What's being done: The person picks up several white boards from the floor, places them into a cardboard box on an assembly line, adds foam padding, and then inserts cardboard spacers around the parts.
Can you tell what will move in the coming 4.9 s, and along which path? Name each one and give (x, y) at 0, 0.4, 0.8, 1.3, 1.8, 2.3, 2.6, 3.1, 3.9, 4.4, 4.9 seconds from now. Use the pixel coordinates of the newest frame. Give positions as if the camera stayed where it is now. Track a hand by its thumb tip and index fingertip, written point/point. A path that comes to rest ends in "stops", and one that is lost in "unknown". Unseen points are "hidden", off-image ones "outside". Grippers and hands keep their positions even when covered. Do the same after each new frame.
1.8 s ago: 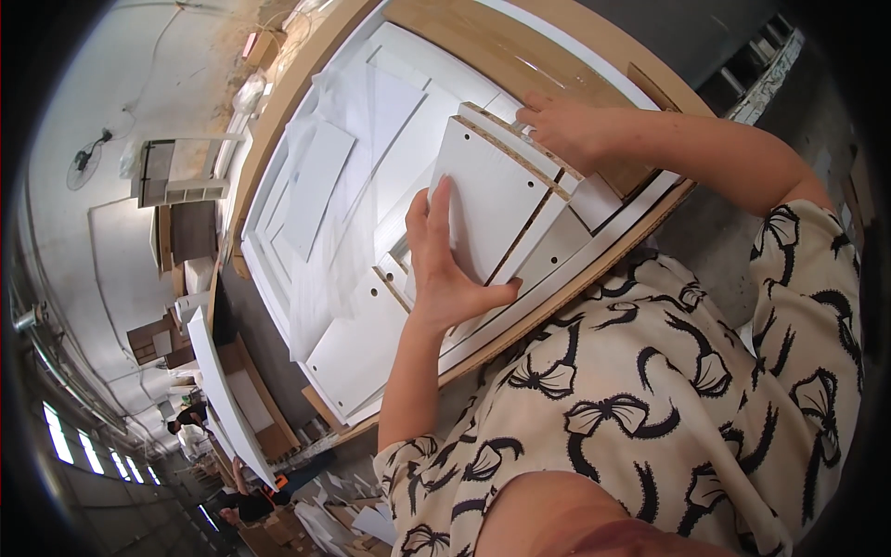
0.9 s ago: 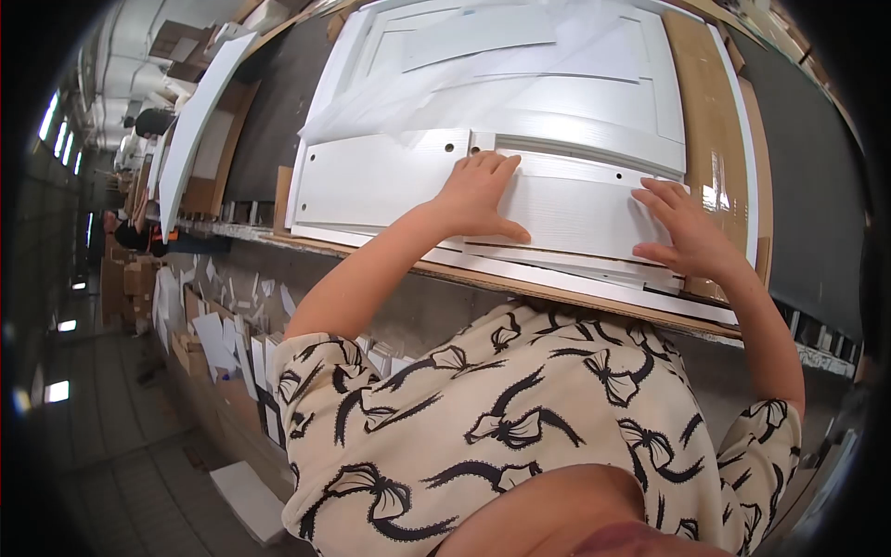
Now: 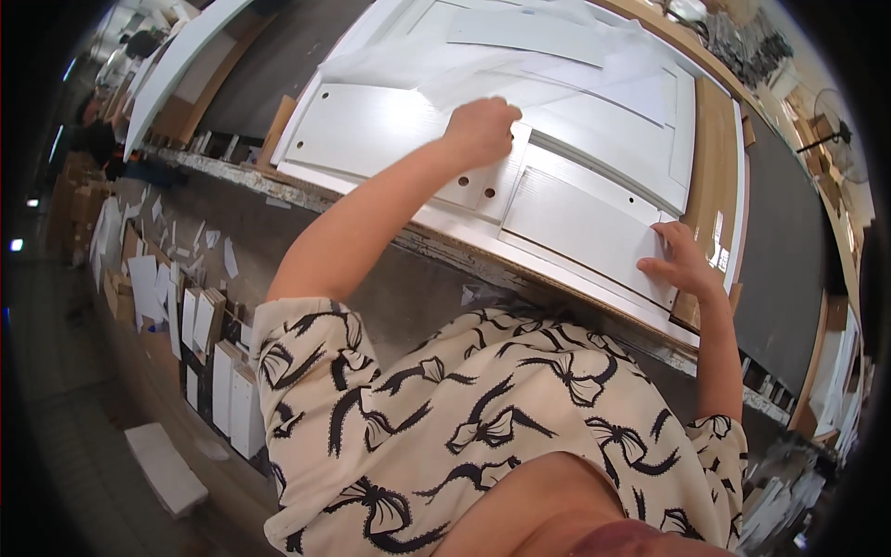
small white drilled boards: (588, 233) (581, 227) (569, 219) (586, 238) (571, 213) (543, 177) (543, 177) hidden hidden hidden hidden
left hand: (508, 133)/(515, 125) (521, 152)/(498, 127) (449, 150)/(436, 140) (335, 325)/(337, 323) (351, 363)/(353, 362) (370, 384)/(371, 383) (379, 417)/(381, 419) (386, 441)/(390, 443) (374, 426)/(383, 426) (418, 524)/(423, 525) (405, 521)/(411, 521)
right hand: (643, 265)/(654, 229) (639, 262)/(652, 224) (630, 267)/(635, 215) (659, 259)/(651, 233) (629, 282)/(625, 228) (602, 261)/(583, 193) (564, 178)/(582, 154) (492, 71)/(503, 62) (249, 280)/(245, 284) (327, 381)/(326, 372) (343, 426)/(343, 420)

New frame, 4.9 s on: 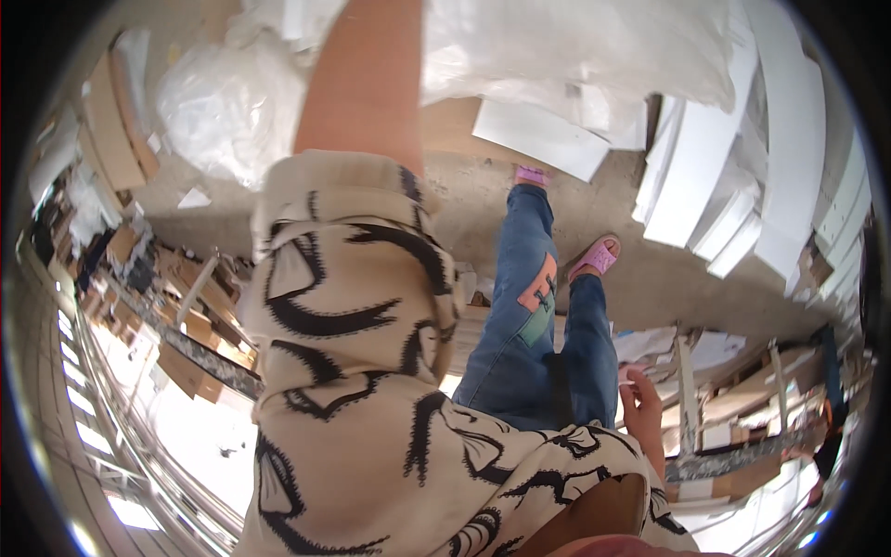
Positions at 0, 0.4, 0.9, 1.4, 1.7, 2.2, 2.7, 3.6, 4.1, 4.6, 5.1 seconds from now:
narrow white foam strip: hidden (611, 201) (626, 258) (511, 245) (520, 247) (580, 290) (589, 343) (696, 487) outside outside (521, 538)
long wide white foam sheet: (794, 146) (794, 146) (794, 146) (794, 146) (794, 146) (794, 146) (778, 200) (703, 455) (607, 550) outside outside
left hand: outside (593, 255)/(588, 250) (241, 101)/(246, 95) (220, 78)/(221, 83) (235, 136)/(226, 136) (541, 278)/(536, 258) (566, 359)/(562, 341) (707, 431)/(707, 413) (624, 551)/(633, 544) (554, 556)/(563, 554) (599, 552)/(611, 551)
right hand: (626, 386)/(632, 371) (650, 266)/(643, 246) (638, 276)/(636, 271) (528, 284)/(538, 276) (531, 281)/(539, 273) (643, 270)/(642, 254) (785, 214)/(799, 216) (649, 483)/(651, 478) (555, 549)/outside (553, 552)/outside (505, 516)/(509, 517)

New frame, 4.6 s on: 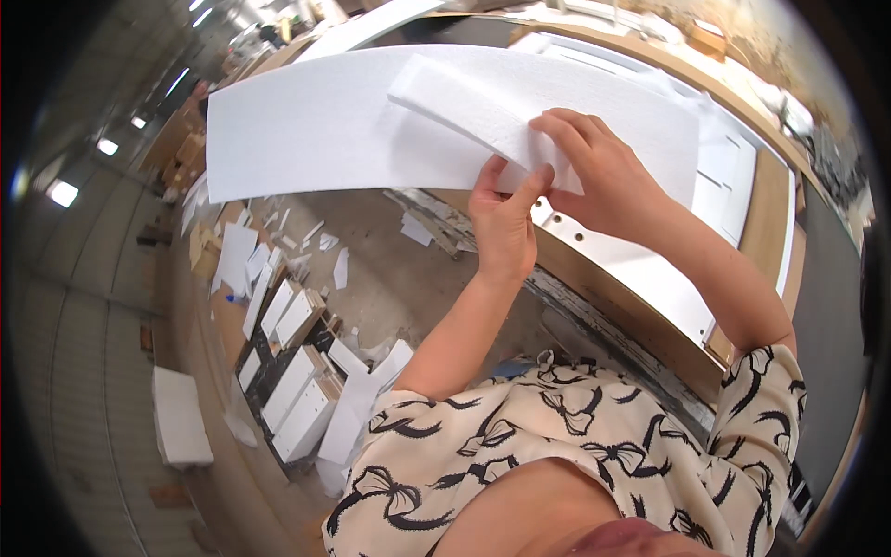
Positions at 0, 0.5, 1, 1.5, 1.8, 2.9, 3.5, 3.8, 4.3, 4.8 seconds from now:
narrow white foam strip: (480, 118) (672, 185) (633, 196) (634, 199) (601, 161) (601, 161) (601, 161) hidden hidden hidden
short white foam strip: hidden hidden hidden hidden (544, 220) (555, 193) (540, 184) (540, 184) hidden hidden
long wide white foam sheet: (418, 128) (395, 82) (428, 110) (433, 112) (430, 110) (435, 95) (464, 83) (501, 108) (539, 176) (510, 180)
left hand: (542, 171)/(520, 145) (424, 96)/(399, 89) (429, 128)/(414, 121) (431, 127)/(418, 120) (430, 123)/(418, 117) (425, 118)/(416, 109) (446, 116)/(434, 102) (522, 166)/(519, 142) (484, 162)/(477, 138) (457, 169)/(445, 138)
right hand: (553, 182)/(543, 123) (702, 234)/(698, 198) (667, 258)/(672, 230) (670, 249)/(679, 227) (591, 245)/(582, 217) (552, 211)/(577, 209) (679, 240)/(688, 225) (713, 198)/(728, 184) (739, 310)/(749, 289) (693, 263)/(707, 243)

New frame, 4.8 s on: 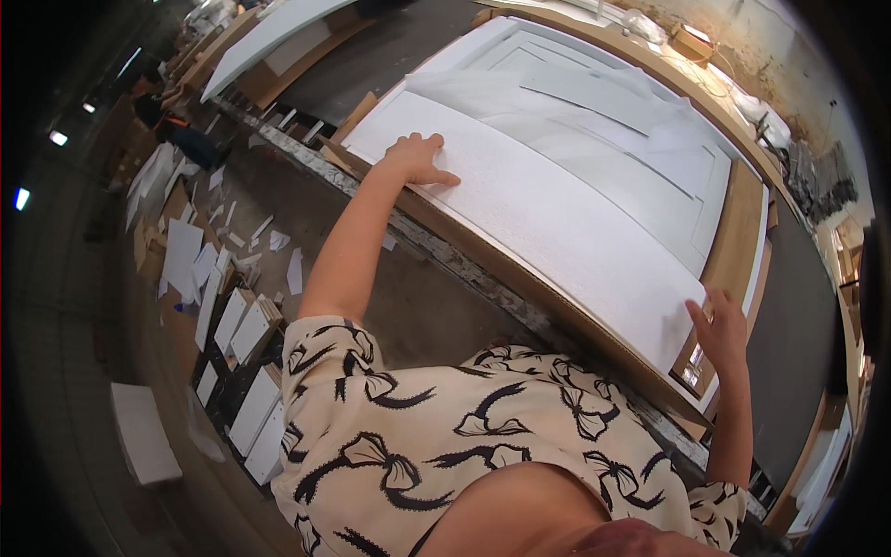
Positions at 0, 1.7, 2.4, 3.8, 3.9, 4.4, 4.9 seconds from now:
left hand: (460, 181)/(443, 141) (616, 517)/(622, 518) (516, 494)/(519, 497) (337, 540)/(342, 551) (332, 538)/(339, 552) (351, 538)/(354, 554) (344, 539)/(350, 555)
right hand: (700, 309)/(714, 291) (469, 555)/(465, 551) (379, 431)/(376, 425) (340, 514)/(330, 507) (335, 518)/(323, 512) (337, 534)/(319, 530) (350, 519)/(329, 514)

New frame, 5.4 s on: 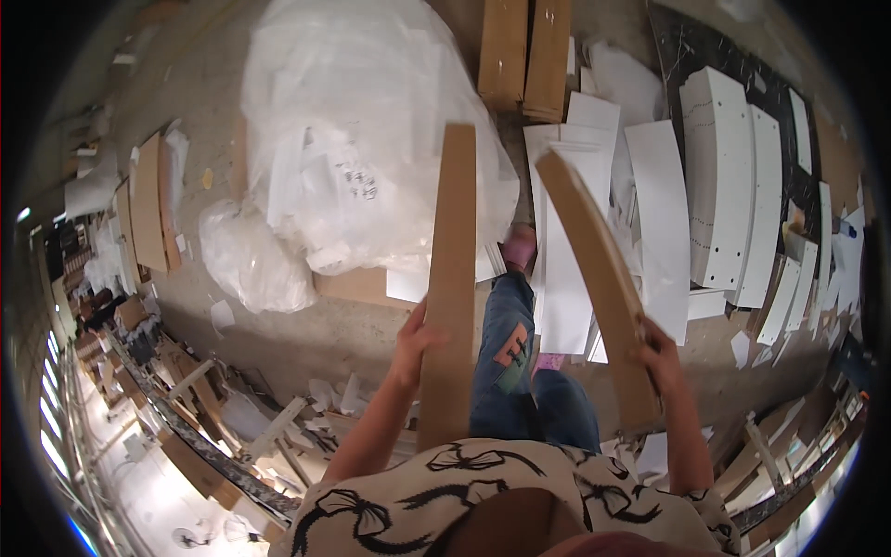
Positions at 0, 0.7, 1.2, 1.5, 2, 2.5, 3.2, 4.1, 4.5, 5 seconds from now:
long brown cardboard spacer: (450, 285) (371, 543) (262, 550) (239, 534) (229, 528) (181, 492) (140, 423) (138, 408) (136, 405) (134, 401)
long brown cardboard spacer: (606, 278) (443, 527) (237, 517) (182, 481) (150, 445) (125, 416) (105, 378) (118, 386) (130, 390) (131, 390)
left hand: (446, 332)/(451, 294) (393, 552)/(384, 523) outside/(282, 542) (256, 549)/(254, 541) (223, 532)/(229, 531) (171, 491)/(175, 490) (135, 423)/(141, 426) (127, 402)/(134, 407) (124, 397)/(131, 403) (122, 392)/(128, 397)
right hand: (636, 353)/(643, 315) (576, 485)/(577, 460) (264, 490)/(259, 465) (186, 458)/(183, 439) (150, 427)/(151, 416) (125, 403)/(128, 393) (102, 367)/(105, 363) (111, 381)/(115, 381) (126, 384)/(128, 385) (130, 381)/(130, 385)

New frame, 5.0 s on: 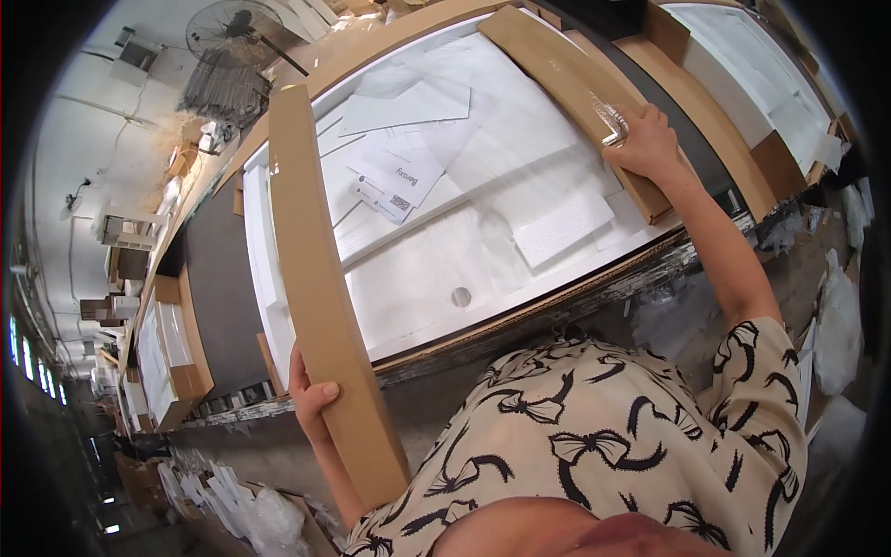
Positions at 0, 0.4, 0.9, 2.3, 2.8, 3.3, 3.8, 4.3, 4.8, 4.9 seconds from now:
long brown cardboard spacer: (317, 292) (327, 258) (346, 242) (330, 257) (378, 206) (362, 185) stops
long brown cardboard spacer: (582, 100) (574, 98) (572, 110) (568, 116) (577, 117) (583, 105) (572, 108) stops
thin translucent foam wrap: (508, 146) (508, 146) (508, 146) (508, 146) (508, 146) (487, 102) (481, 97) stops
left hand: (328, 386)/(319, 331) (327, 334)/(325, 285) (345, 317)/(339, 275) (353, 343)/(334, 298) (430, 224)/(414, 187) (562, 117)/(555, 121) (544, 123)/(539, 129) (550, 88)/(528, 75) stops
right hand: (615, 149)/(621, 107) (598, 165)/(603, 120) (544, 101)/(553, 75) (552, 102)/(543, 82) (556, 99)/(544, 81) (565, 72)/(555, 53) (556, 80)/(550, 61) (560, 101)/(559, 74) (589, 156)/(578, 108) (590, 160)/(579, 114)

